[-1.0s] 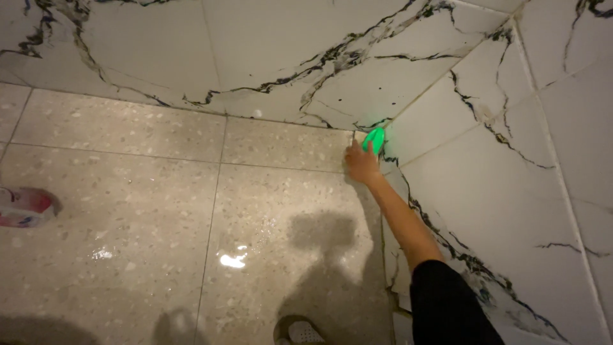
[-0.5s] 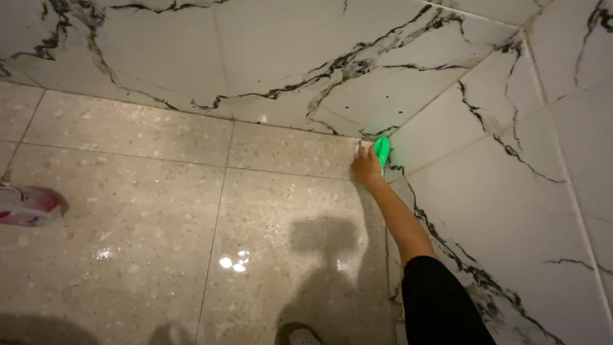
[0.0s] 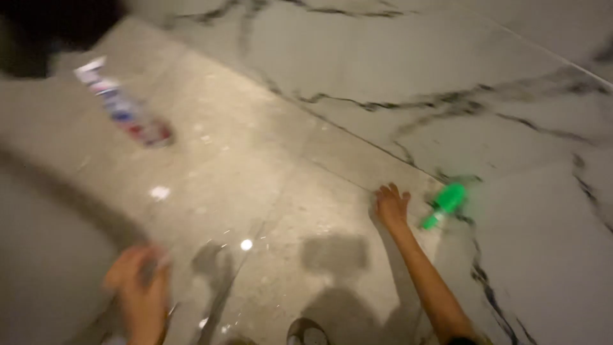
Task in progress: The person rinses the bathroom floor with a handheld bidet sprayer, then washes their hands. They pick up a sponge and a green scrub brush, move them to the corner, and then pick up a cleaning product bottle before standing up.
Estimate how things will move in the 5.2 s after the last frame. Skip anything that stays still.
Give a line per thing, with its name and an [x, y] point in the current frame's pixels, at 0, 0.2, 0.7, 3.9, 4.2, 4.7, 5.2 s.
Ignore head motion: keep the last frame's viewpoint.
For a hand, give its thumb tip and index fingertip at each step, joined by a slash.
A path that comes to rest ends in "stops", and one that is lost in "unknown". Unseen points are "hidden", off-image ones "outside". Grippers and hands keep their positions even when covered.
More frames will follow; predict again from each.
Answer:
left hand: [160, 268]/[153, 256] [181, 237]/[172, 222] [209, 293]/[207, 281] [198, 309]/[201, 300] [202, 301]/[204, 291] [155, 338]/[154, 327] outside
right hand: [376, 203]/[376, 194] [316, 205]/[314, 198] [152, 117]/[162, 94] [374, 211]/[384, 198] [286, 193]/[282, 180] [186, 176]/[178, 157] [5, 172]/outside

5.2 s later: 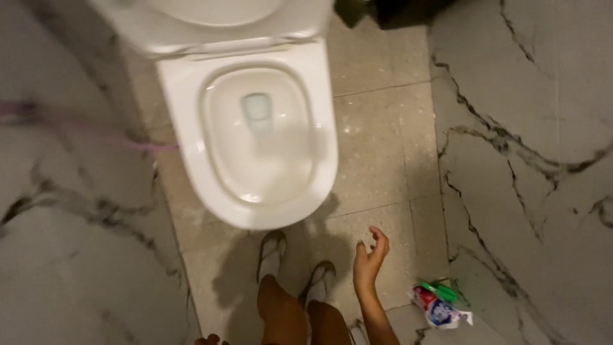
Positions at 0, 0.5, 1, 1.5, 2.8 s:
left hand: [217, 343]/[210, 339] outside outside outside outside
right hand: [360, 242]/[370, 228] [297, 267]/[297, 248] [293, 249]/[284, 240] [280, 256]/[275, 248] [231, 262]/[224, 256]

